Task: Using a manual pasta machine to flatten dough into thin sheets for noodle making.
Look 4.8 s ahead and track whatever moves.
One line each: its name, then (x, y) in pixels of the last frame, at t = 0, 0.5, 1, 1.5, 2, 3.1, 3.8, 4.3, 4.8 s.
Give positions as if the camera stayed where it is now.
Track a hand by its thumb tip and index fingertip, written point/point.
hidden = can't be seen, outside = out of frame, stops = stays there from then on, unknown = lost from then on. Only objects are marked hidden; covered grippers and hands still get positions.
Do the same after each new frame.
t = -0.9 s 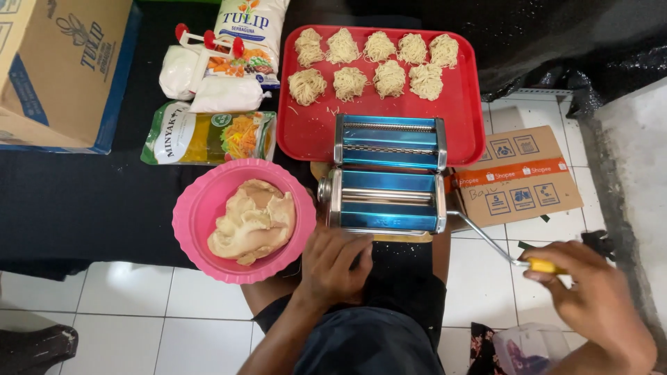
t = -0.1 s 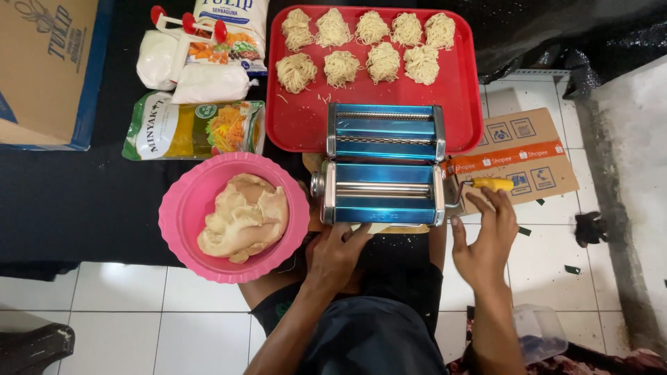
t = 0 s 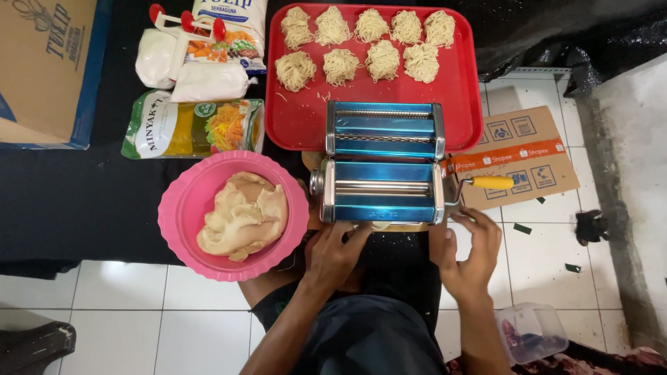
pale flattened dough sheet: (380, 225) (386, 244) (411, 184) (393, 152) (392, 150) (392, 138) stops
left hand: (366, 229)/(372, 225) (393, 269)/(388, 259) (399, 129)/(400, 118) (345, 123)/(330, 110) (364, 164)/(347, 155) (336, 156)/(340, 127) (326, 184)/(317, 162) (366, 173)/(348, 152) (366, 178)/(358, 141)
right hand: (450, 229)/(454, 218) (396, 243)/(387, 246) (440, 100)/(439, 103) (444, 138)/(449, 127) (422, 168)/(436, 160) (422, 169)/(434, 131) (453, 194)/(453, 182) (416, 171)/(430, 154) (408, 181)/(432, 152)

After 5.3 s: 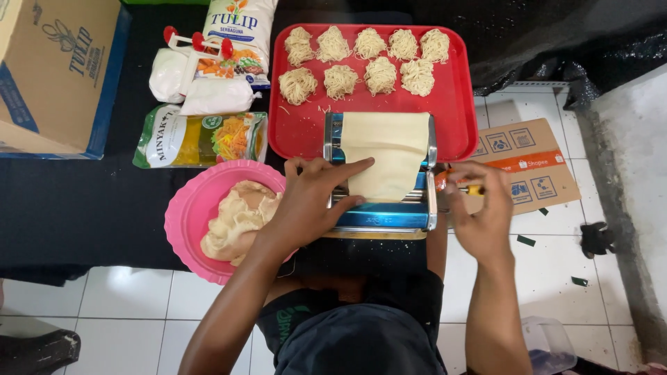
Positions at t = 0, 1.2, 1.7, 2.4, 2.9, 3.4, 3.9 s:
metal crank handle with yellow grip: (472, 190) (498, 269) (485, 158) (509, 236) (462, 203) (514, 217) (462, 221)
left hand: (360, 198)/(367, 162) (346, 175)/(340, 138) (346, 172)/(341, 137) (347, 175)/(328, 136) (345, 175)/(330, 135) (351, 178)/(328, 135) (349, 181)/(329, 135)
right hand: (448, 184)/(453, 165) (515, 283)/(514, 270) (492, 160)/(492, 151) (525, 245)/(524, 234) (467, 208)/(460, 196) (532, 217)/(530, 216) (462, 226)/(463, 220)

